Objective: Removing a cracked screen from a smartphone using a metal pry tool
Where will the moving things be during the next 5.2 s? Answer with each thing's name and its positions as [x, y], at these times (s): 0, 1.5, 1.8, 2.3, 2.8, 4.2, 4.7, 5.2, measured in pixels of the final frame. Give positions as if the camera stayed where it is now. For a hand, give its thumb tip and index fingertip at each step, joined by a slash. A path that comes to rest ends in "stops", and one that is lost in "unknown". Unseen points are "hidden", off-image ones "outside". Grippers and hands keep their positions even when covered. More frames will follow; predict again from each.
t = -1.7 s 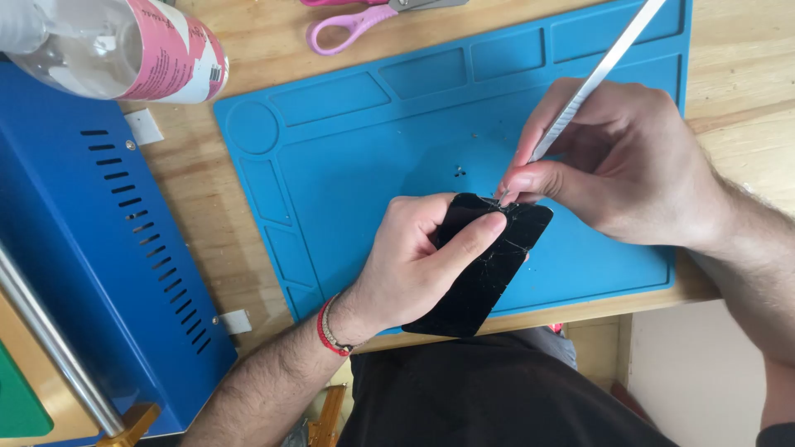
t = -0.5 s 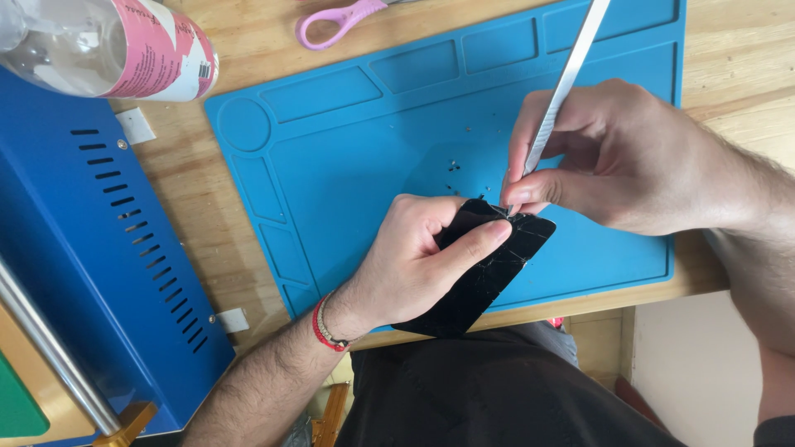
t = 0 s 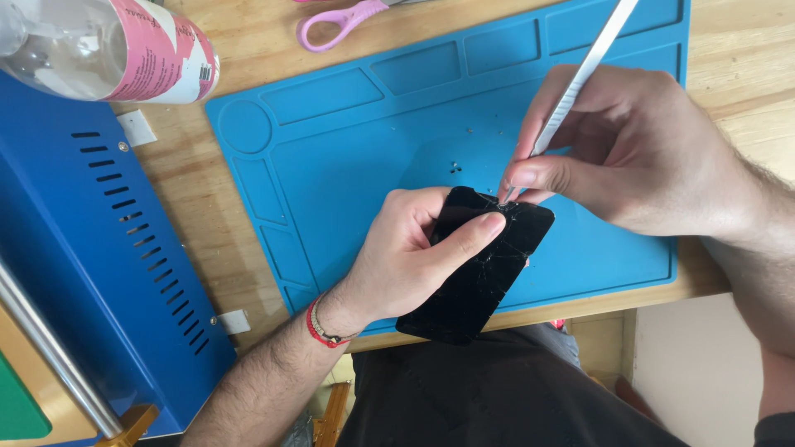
left hand: [502, 218]/[483, 250] [498, 217]/[446, 250] [499, 217]/[437, 247] [497, 215]/[436, 247] [488, 212]/[448, 249] [488, 216]/[448, 253] [489, 218]/[453, 257] [492, 222]/[453, 258]
right hand: [515, 185]/[518, 169] [504, 178]/[512, 167] [506, 180]/[515, 167] [502, 181]/[510, 170] [502, 181]/[511, 168] [503, 189]/[509, 178] stops

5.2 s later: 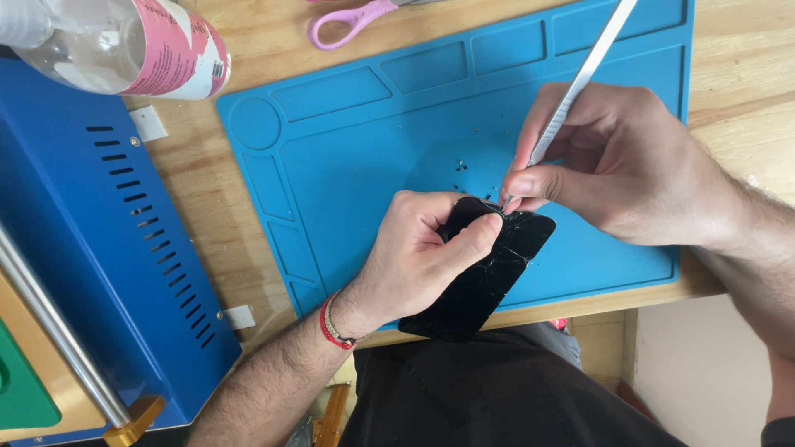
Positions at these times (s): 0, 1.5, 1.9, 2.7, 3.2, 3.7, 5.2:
left hand: [498, 218]/[458, 254] [496, 215]/[461, 254] [495, 215]/[462, 253] [488, 194]/[446, 241] [483, 194]/[442, 242] [497, 214]/[465, 251] [499, 215]/[466, 250]

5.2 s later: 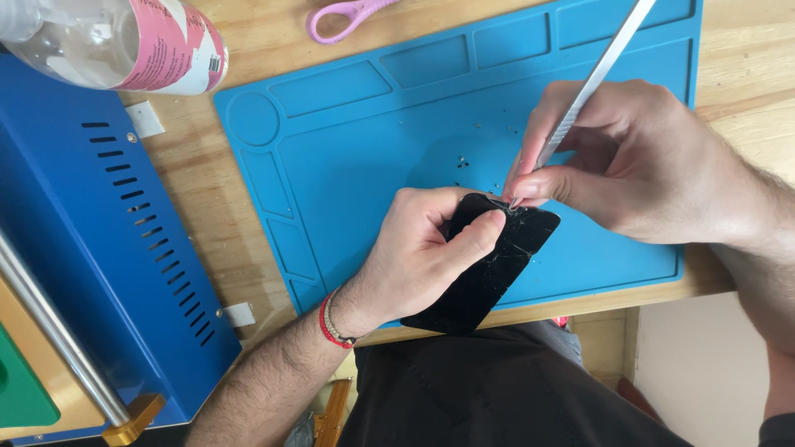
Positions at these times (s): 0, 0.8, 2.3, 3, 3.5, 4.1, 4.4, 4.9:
silver metal pry tool: [586, 92] [590, 92] [521, 148] [566, 100] [526, 122] [606, 84] [580, 133] [550, 91]
left hand: [502, 215]/[468, 250] [502, 214]/[469, 250] [494, 194]/[459, 231] [497, 199]/[461, 239] [515, 216]/[488, 253] [493, 208]/[475, 247] [491, 205]/[454, 248] [498, 209]/[469, 249]
right hand: [520, 192]/[520, 180] [518, 194]/[518, 182] [522, 182]/[512, 169] [518, 199]/[588, 167] [543, 204]/[547, 175] [531, 203]/[626, 162] [520, 203]/[531, 171] [530, 208]/[569, 159]

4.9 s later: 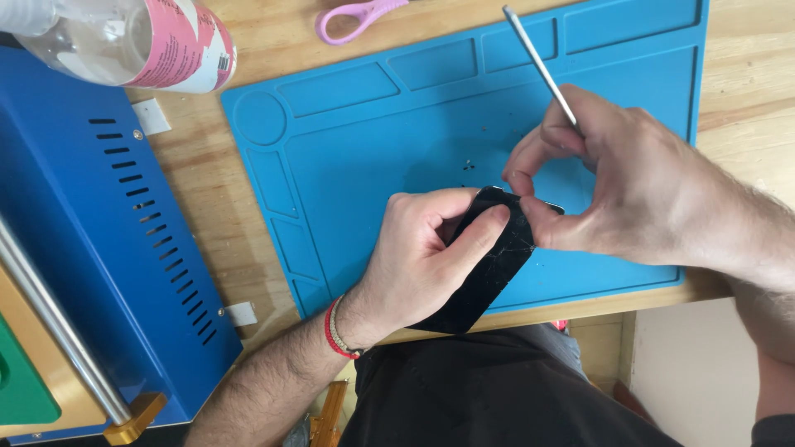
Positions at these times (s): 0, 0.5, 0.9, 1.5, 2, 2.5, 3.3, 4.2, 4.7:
cracked black smartphone screen: [483, 261] [490, 261] [497, 257] [485, 261] [479, 265] [487, 260] [501, 270] [490, 255] [490, 254]
silver metal pry tool: [556, 94] [607, 58] [627, 65] [593, 94] [500, 211] [640, 39] [736, 30] [661, 102] [640, 96]
left hand: [503, 210]/[475, 250] [506, 208]/[459, 250] [504, 209]/[449, 251] [505, 208]/[454, 245] [504, 206]/[460, 247] [505, 204]/[447, 239] [507, 233]/[524, 236] [499, 206]/[469, 243] [501, 207]/[477, 240]
right hand: [534, 210]/[575, 162] [558, 156]/[610, 138] [541, 171]/[640, 148] [540, 197]/[551, 169] [562, 174]/[546, 208] [575, 96]/[657, 105] [731, 64]/[602, 126] [674, 87]/[565, 117] [544, 173]/[535, 155]

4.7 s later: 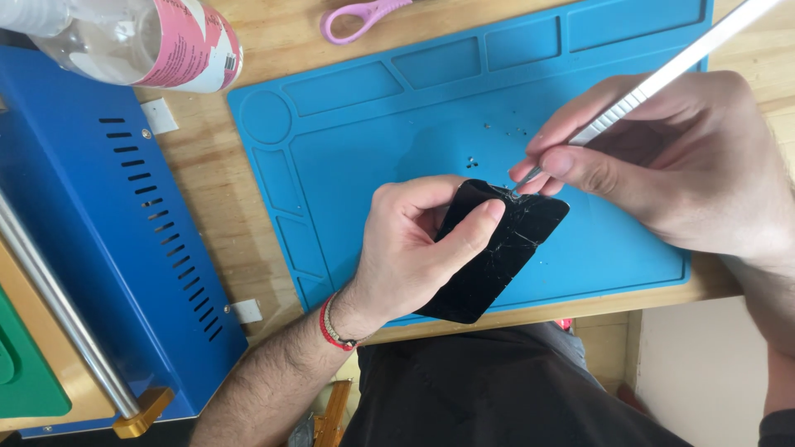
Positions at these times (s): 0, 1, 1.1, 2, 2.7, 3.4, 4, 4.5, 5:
silver metal pry tool: [637, 96] [663, 81] [669, 78] [627, 88] [615, 94] [626, 97] [608, 97] [616, 99] [609, 99]
left hand: [500, 205]/[477, 238] [507, 210]/[475, 244] [507, 209]/[480, 242] [504, 205]/[470, 242] [502, 205]/[458, 245] [503, 204]/[455, 243] [512, 213]/[481, 248] [507, 209]/[472, 248] [504, 209]/[471, 244]
right hand: [543, 172]/[534, 154] [544, 160]/[568, 141] [567, 136]/[574, 134] [535, 167]/[574, 129] [533, 161]/[568, 141] [534, 173]/[574, 139] [534, 177]/[566, 148] [529, 181]/[568, 146] [526, 193]/[559, 148]

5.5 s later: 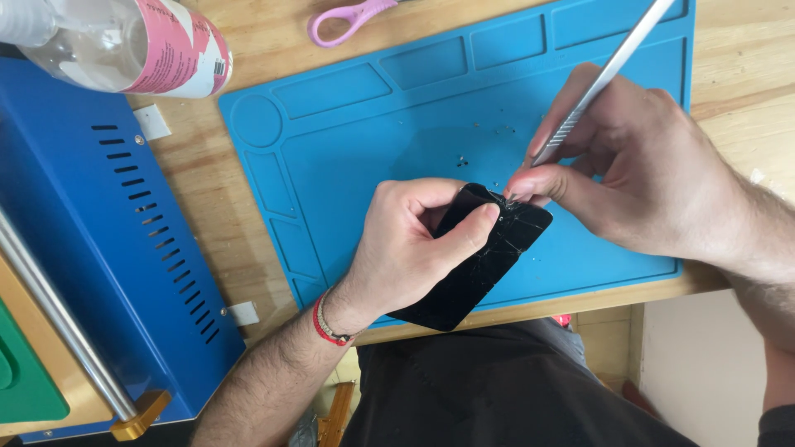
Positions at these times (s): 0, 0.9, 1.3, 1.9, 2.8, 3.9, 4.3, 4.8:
silver metal pry tool: [591, 94] [577, 101] [567, 101] [562, 98] [562, 101] [596, 78] [590, 86] [594, 73]
left hand: [496, 208]/[471, 243] [501, 218]/[461, 252] [502, 221]/[469, 253] [504, 222]/[469, 256] [509, 225]/[483, 256] [505, 218]/[467, 253] stops
right hand: [511, 189]/[539, 157] [526, 195]/[540, 163] [526, 194]/[534, 164] [530, 189]/[533, 165] [535, 193]/[535, 170] [543, 174]/[556, 150] [536, 182]/[548, 156] [537, 166]/[542, 141]

